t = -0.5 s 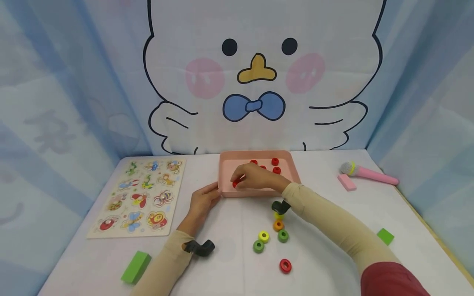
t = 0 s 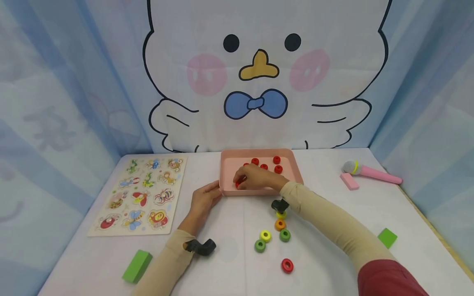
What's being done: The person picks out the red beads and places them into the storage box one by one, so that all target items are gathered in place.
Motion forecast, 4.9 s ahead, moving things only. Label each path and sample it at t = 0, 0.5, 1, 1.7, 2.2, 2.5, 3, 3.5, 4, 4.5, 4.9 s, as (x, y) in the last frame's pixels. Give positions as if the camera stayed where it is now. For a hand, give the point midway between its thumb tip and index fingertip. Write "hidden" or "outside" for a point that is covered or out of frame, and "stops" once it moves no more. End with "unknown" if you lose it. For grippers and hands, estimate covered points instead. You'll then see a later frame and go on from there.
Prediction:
red ring bead: (287, 266) (287, 266) (287, 266) (287, 266) (288, 264) (287, 260) (285, 253) (282, 239) (273, 225) (265, 211) (261, 197)
right hand: (237, 185) (237, 184) (256, 195) (287, 255) (288, 265) (287, 264) (285, 255) (281, 241) (274, 227) (266, 213) (261, 198)

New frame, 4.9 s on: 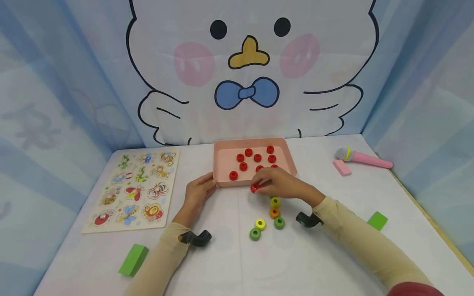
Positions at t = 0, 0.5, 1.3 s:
red ring bead: (255, 187) (243, 165) (231, 162)
right hand: (254, 189) (243, 170) (229, 161)

